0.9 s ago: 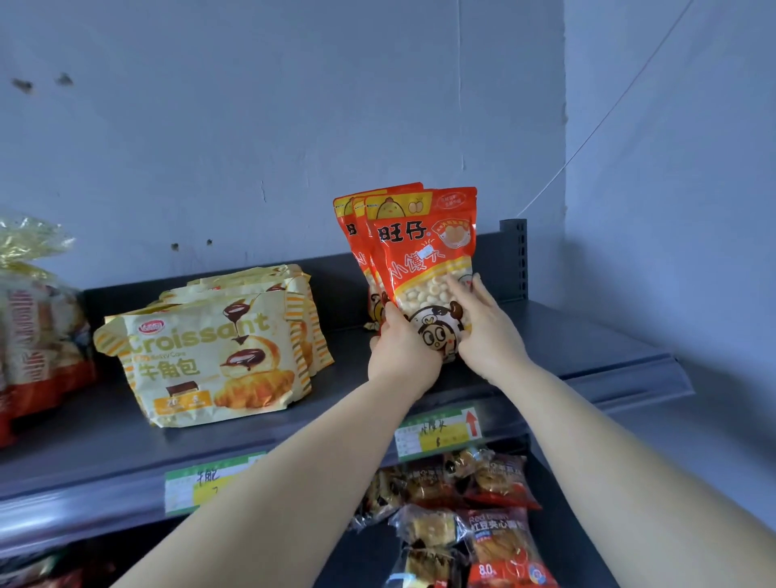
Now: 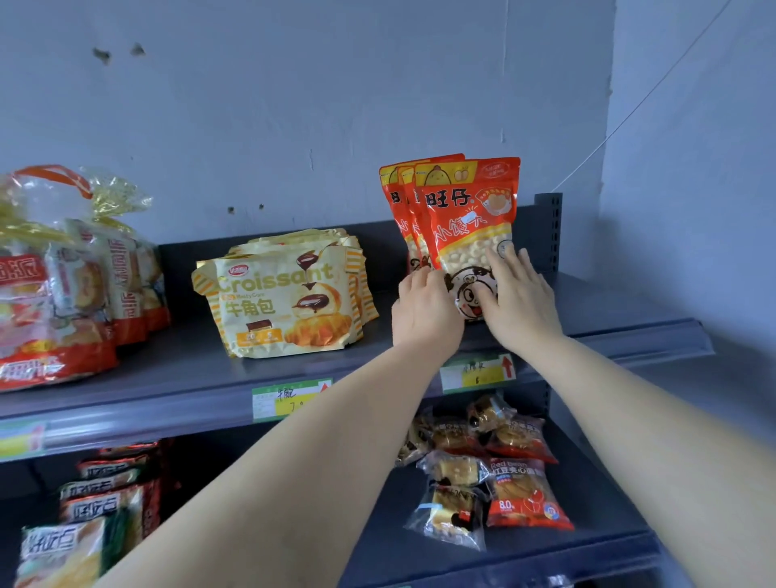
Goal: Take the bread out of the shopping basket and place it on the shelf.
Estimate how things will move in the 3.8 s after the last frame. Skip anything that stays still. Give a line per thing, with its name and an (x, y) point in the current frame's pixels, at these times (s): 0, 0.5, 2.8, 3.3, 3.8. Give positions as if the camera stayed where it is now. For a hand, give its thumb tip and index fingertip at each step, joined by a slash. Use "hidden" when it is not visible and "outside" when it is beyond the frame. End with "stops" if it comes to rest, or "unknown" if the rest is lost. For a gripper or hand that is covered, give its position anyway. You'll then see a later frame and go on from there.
red snack bags: (466, 236) (420, 252) hidden hidden hidden
left hand: (448, 292)/(440, 265) (294, 378)/(314, 336) unknown
right hand: (479, 279)/(490, 245) (344, 374)/(371, 326) outside unknown

